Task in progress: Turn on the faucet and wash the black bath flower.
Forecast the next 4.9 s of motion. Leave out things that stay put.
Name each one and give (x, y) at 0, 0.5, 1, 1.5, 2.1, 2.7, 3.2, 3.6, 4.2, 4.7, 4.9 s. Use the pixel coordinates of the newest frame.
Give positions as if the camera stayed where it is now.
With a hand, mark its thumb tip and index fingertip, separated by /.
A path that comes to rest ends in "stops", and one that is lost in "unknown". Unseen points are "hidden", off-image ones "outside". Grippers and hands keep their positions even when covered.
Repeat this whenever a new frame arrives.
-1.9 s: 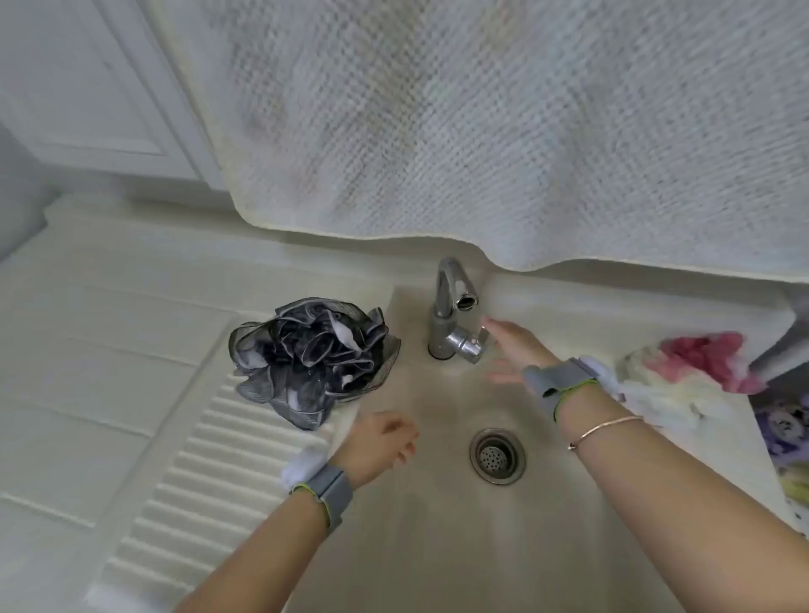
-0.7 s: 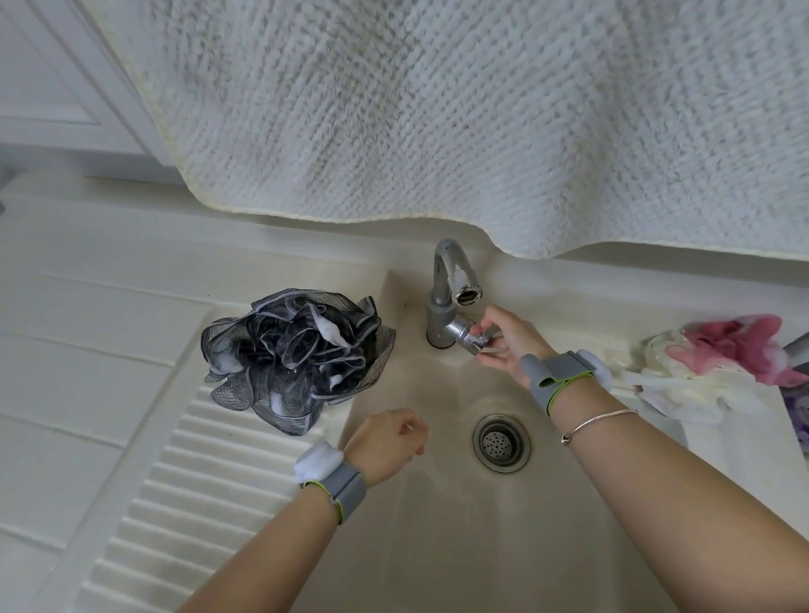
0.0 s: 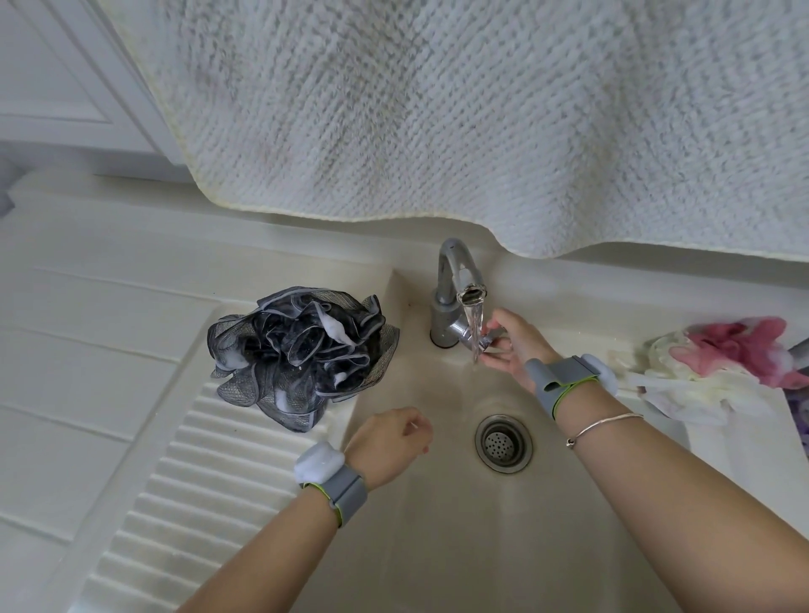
black mesh bath flower: (302, 353) (320, 353) (332, 395) (461, 461) (472, 421) (460, 427) (465, 430) stops
left hand: (429, 423)/(434, 433) (315, 368)/(253, 305) (295, 373)/(296, 371) (449, 428)/(467, 425) (500, 415)/(485, 393) (465, 393)/(457, 375) (460, 406)/(445, 386) (475, 402)/(457, 377) (481, 425)/(471, 406) (473, 395)/(454, 366) (474, 399)/(455, 378)
right hand: (484, 327)/(483, 333) (519, 334)/(511, 351) (542, 339)/(523, 351) (459, 470)/(486, 390) (488, 415)/(475, 384) (437, 370)/(456, 367) (458, 380)/(453, 373) (449, 369)/(462, 378) (462, 366)/(460, 366) (447, 364)/(465, 365) (463, 357)/(465, 373)

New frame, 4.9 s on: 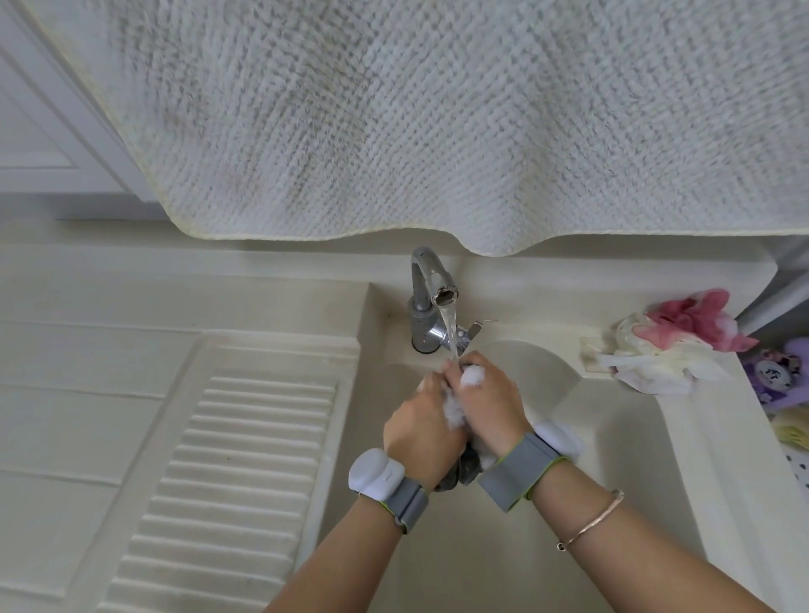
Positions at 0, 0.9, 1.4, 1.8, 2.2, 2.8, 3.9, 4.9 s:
left hand: (458, 396)/(439, 379) (441, 391)/(431, 380) (437, 401)/(430, 387) (457, 413)/(446, 387) (457, 399)/(447, 380) (449, 389)/(446, 380) (485, 421)/(451, 361) (459, 396)/(447, 375)
right hand: (444, 358)/(448, 373) (440, 349)/(439, 368) (403, 369)/(430, 360) (460, 334)/(444, 362) (464, 353)/(452, 347) (438, 357)/(439, 369) (468, 350)/(467, 373) (447, 359)/(452, 380)

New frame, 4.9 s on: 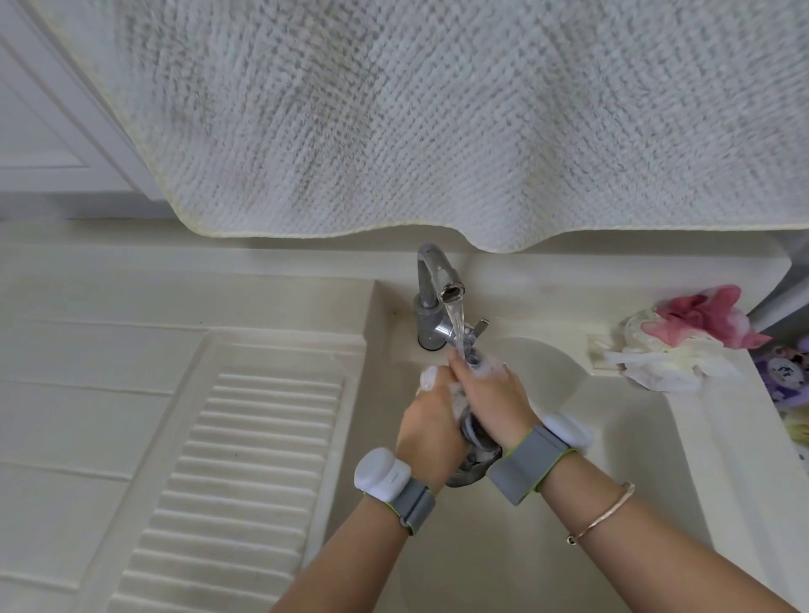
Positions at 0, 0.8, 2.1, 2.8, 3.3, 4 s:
black mesh bath flower: (469, 423) (449, 405) (452, 380) (459, 402) (458, 398) (461, 390)
left hand: (466, 393)/(454, 372) (470, 402)/(451, 379) (472, 390)/(458, 366) (473, 379)/(469, 367) (473, 389)/(452, 361) (474, 397)/(462, 356)
right hand: (454, 355)/(459, 377) (436, 372)/(440, 370) (425, 372)/(444, 335) (452, 337)/(453, 338) (447, 339)/(450, 341) (428, 360)/(450, 336)

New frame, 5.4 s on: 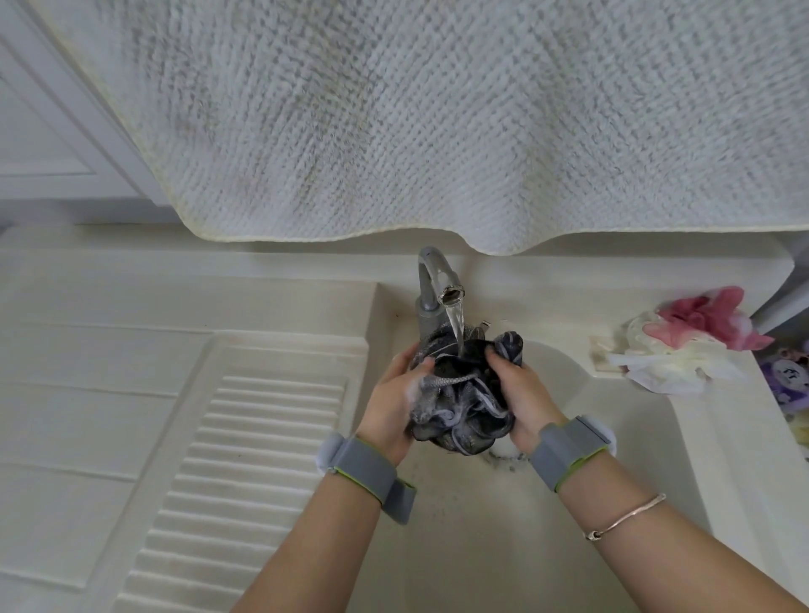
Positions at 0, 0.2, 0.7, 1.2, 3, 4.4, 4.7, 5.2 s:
black mesh bath flower: (464, 394) (460, 395) (463, 398) (451, 379) (452, 395) (457, 390) (455, 393) (461, 405)
left hand: (435, 363)/(434, 347) (454, 370)/(448, 350) (465, 379)/(454, 355) (477, 379)/(467, 363) (462, 370)/(459, 364) (464, 380)/(447, 371) (481, 407)/(445, 349) (463, 383)/(458, 362)
right hand: (472, 343)/(458, 348) (432, 354)/(438, 349) (463, 335)/(444, 367) (455, 349)/(442, 362) (423, 359)/(442, 355) (451, 357)/(450, 359) (457, 383)/(446, 361) (433, 348)/(443, 353)

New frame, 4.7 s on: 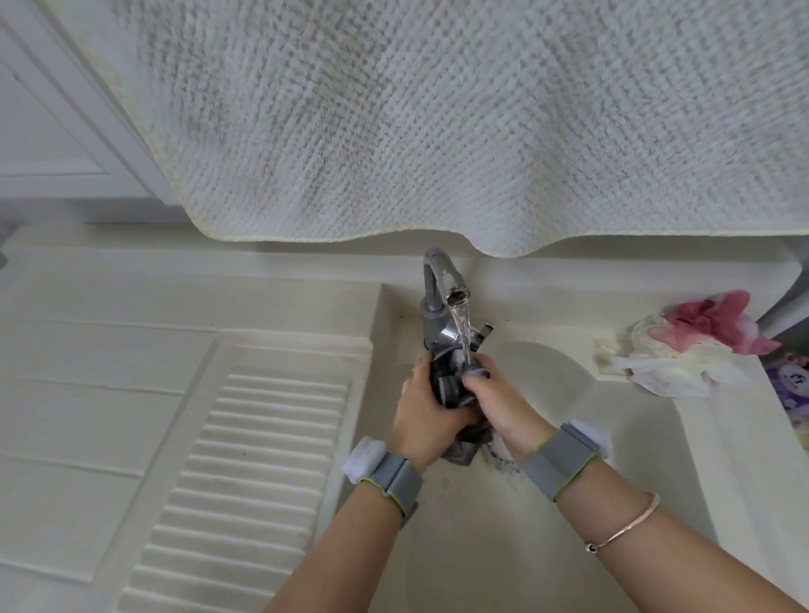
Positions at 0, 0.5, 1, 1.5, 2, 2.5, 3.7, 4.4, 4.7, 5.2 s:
black mesh bath flower: (459, 394) (464, 406) (467, 378) (465, 391) (465, 399) (465, 386) (468, 403) (468, 380) (464, 387) (471, 401)
left hand: (485, 408)/(449, 350) (467, 384)/(462, 363) (497, 415)/(449, 335) (463, 383)/(455, 367) (471, 374)/(461, 361) (494, 420)/(469, 371) (489, 402)/(470, 378) (481, 384)/(462, 359) (473, 386)/(475, 357) (485, 396)/(470, 374)
right hand: (461, 384)/(450, 362) (437, 349)/(447, 354) (485, 336)/(467, 347) (445, 353)/(465, 338) (454, 339)/(449, 345) (474, 339)/(461, 345) (468, 347)/(461, 367) (476, 348)/(468, 323) (436, 355)/(452, 350) (473, 345)/(464, 369)

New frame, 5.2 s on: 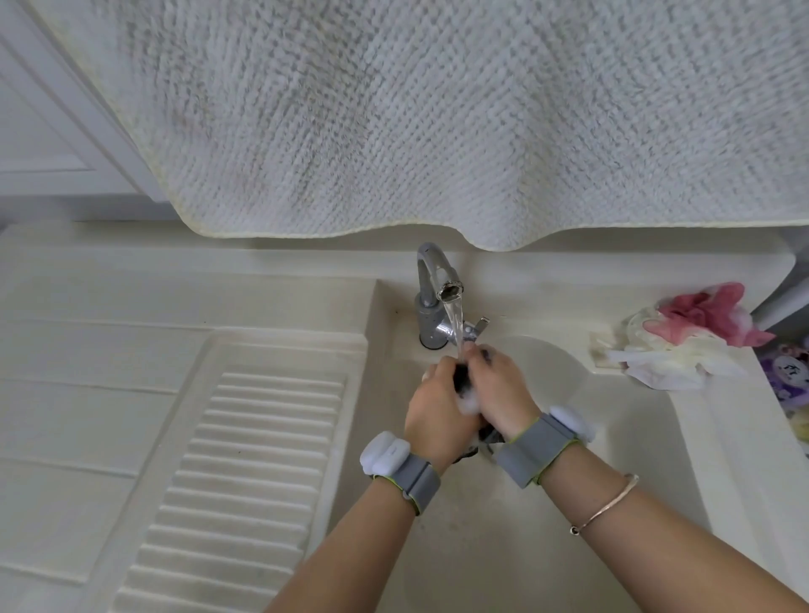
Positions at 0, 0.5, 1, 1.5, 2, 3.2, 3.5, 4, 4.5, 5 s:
black mesh bath flower: (466, 397) (458, 374) (449, 390) (468, 398) (470, 389) (465, 399) (462, 402) (471, 385) (460, 384) (460, 396)
left hand: (481, 391)/(466, 369) (491, 394)/(490, 366) (462, 407)/(448, 369) (475, 380)/(458, 362) (489, 409)/(480, 378) (468, 387)/(455, 377) (471, 391)/(461, 362) (498, 441)/(448, 330) (491, 392)/(478, 371) (469, 382)/(461, 361)
right hand: (468, 340)/(460, 364) (471, 344)/(462, 351) (416, 375)/(426, 338) (462, 346)/(460, 356) (493, 349)/(475, 348) (455, 345)/(445, 363) (430, 348)/(433, 367) (492, 325)/(467, 354) (476, 344)/(477, 322) (430, 354)/(442, 348)

